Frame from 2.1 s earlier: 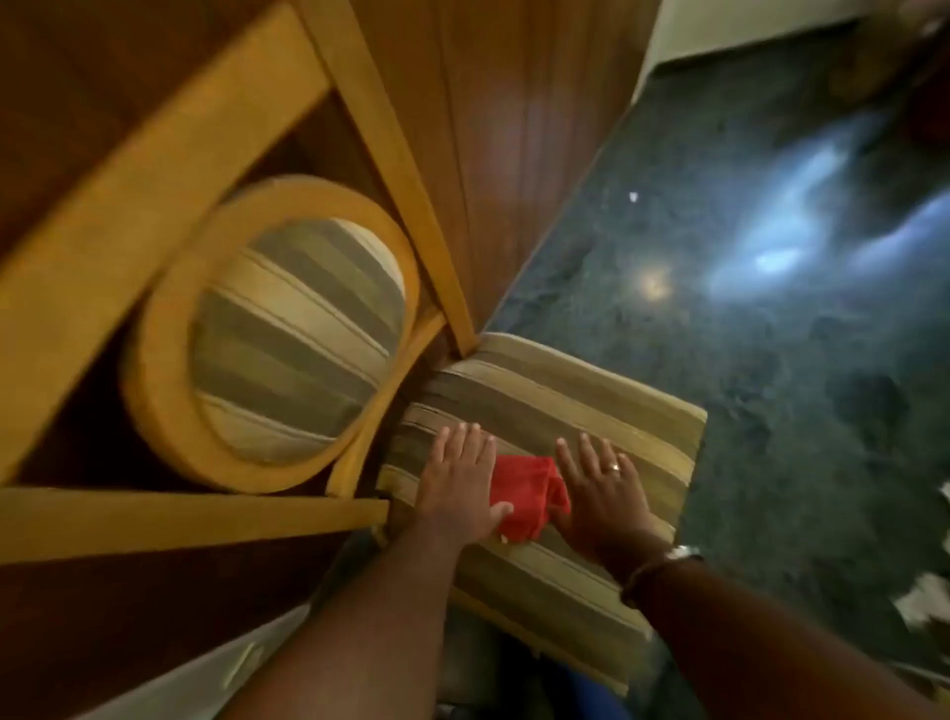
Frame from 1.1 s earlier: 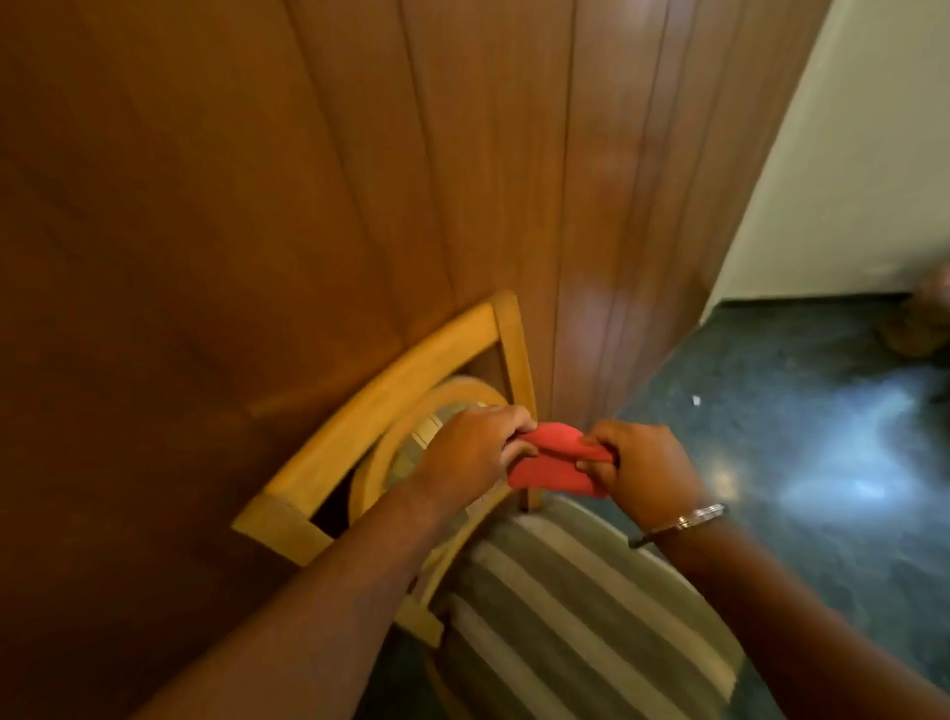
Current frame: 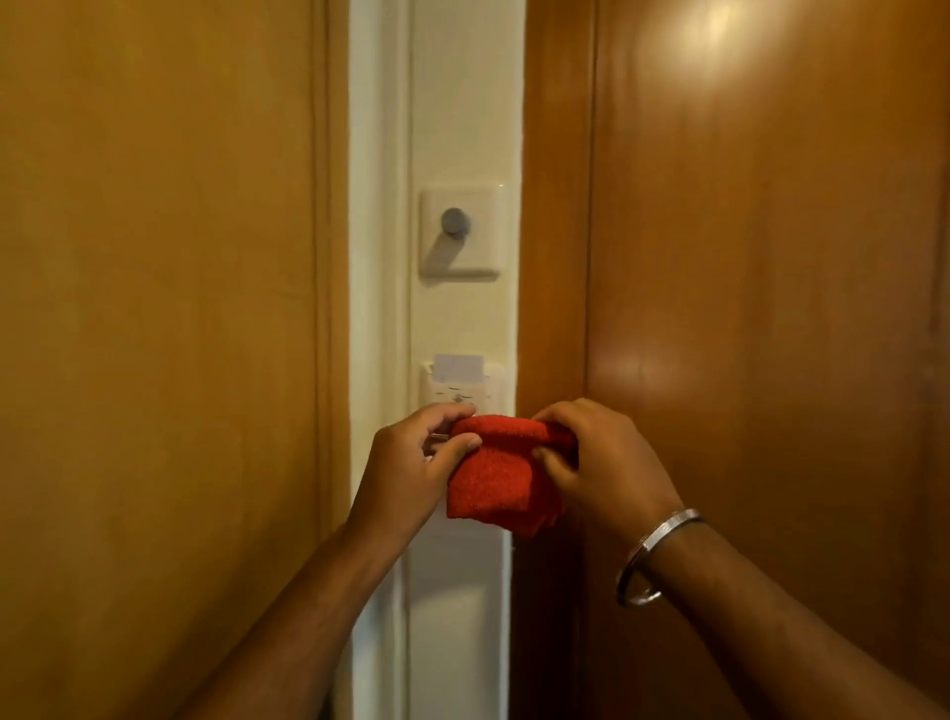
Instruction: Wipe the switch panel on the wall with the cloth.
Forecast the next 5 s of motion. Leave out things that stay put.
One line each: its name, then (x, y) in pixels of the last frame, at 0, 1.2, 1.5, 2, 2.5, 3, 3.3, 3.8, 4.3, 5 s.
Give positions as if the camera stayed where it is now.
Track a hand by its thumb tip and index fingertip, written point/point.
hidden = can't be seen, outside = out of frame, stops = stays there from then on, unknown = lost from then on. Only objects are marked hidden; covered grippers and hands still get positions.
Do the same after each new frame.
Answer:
red cloth: (508, 472) (477, 406) (482, 401) (471, 404) (463, 417) (457, 423) (464, 428) (490, 412) (476, 424) (498, 400)
left hand: (478, 431)/(478, 402) (455, 480)/(405, 405) stops
right hand: (536, 449)/(529, 425) (454, 454)/(421, 405) (462, 448)/(427, 398) (478, 455)/(430, 406) (449, 457)/(411, 416) (494, 464)/(439, 415) (500, 465)/(440, 413) (498, 471)/(432, 424) (509, 470)/(451, 415) (520, 442)/(482, 390)

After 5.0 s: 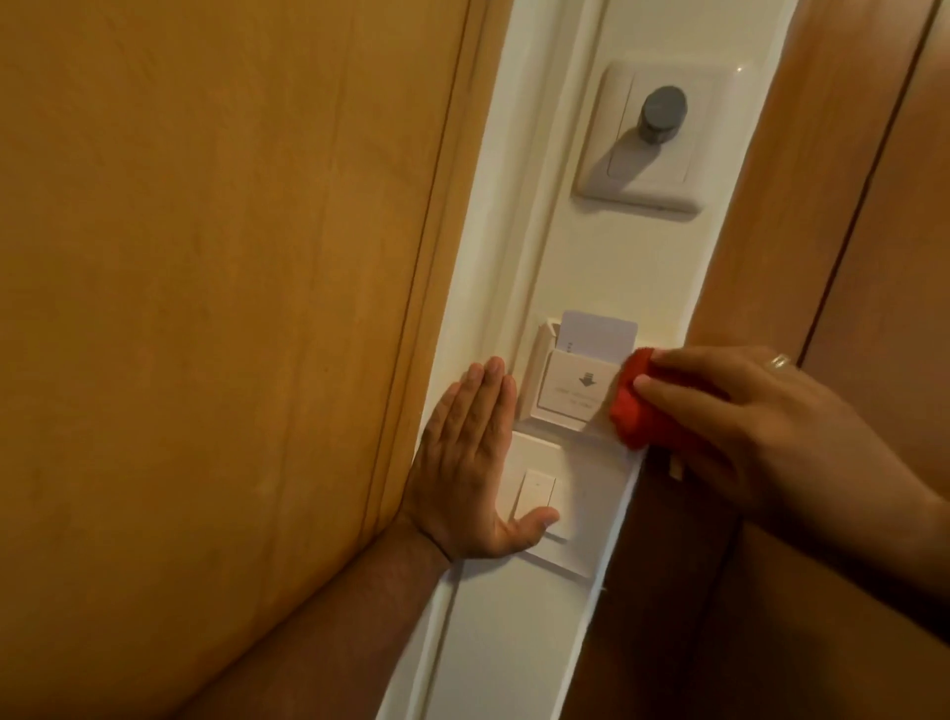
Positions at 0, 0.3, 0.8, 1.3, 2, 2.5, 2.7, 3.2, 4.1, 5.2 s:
red cloth: (661, 404) (657, 419) (662, 410) (615, 473) (589, 472) (567, 463) (587, 409) (550, 397) (581, 436) (639, 439)
left hand: (557, 489)/(506, 370) (561, 491)/(509, 375) (560, 486)/(507, 373) (565, 492)/(510, 374) (565, 488)/(508, 375) (559, 488)/(509, 378) (560, 495)/(521, 385) (560, 487)/(510, 380) (562, 493)/(508, 380) (559, 490)/(504, 374)
right hand: (678, 471)/(642, 384) (684, 489)/(637, 400) (689, 480)/(646, 389) (624, 513)/(575, 425) (597, 512)/(568, 457) (563, 475)/(550, 441) (521, 429)/(510, 398) (549, 433)/(517, 385) (622, 502)/(561, 414) (664, 514)/(633, 424)

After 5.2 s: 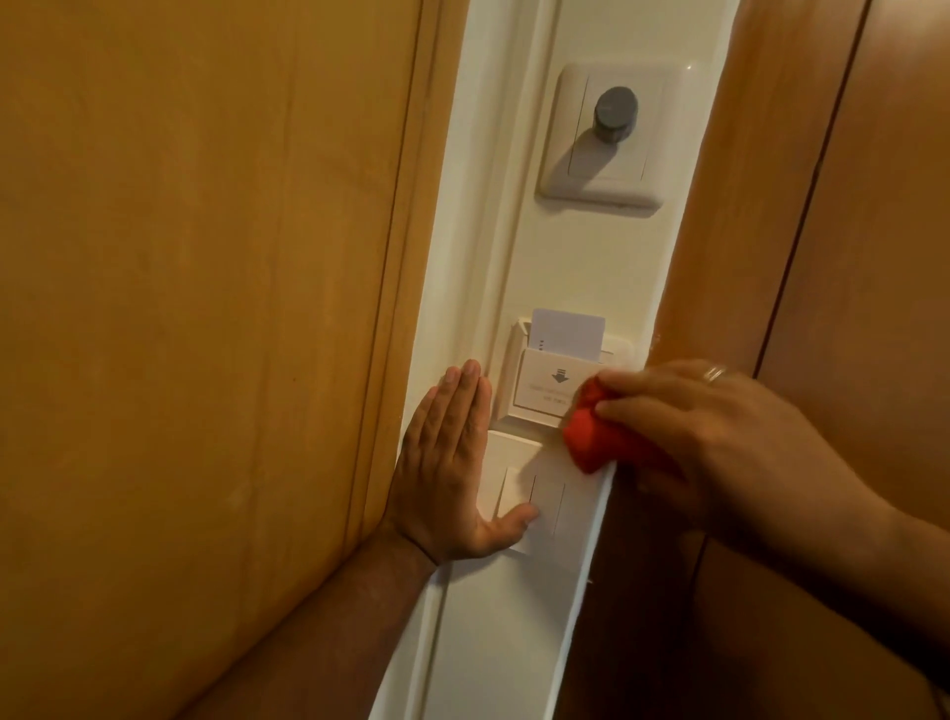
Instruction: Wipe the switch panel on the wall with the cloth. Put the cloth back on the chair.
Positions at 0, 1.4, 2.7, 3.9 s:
red cloth: (612, 430) (558, 425) (946, 633) hidden
left hand: (539, 486)/(481, 374) (539, 484)/(482, 376) (905, 514)/(879, 500) unknown
right hand: (639, 502)/(604, 416) (589, 485)/(546, 415) outside unknown

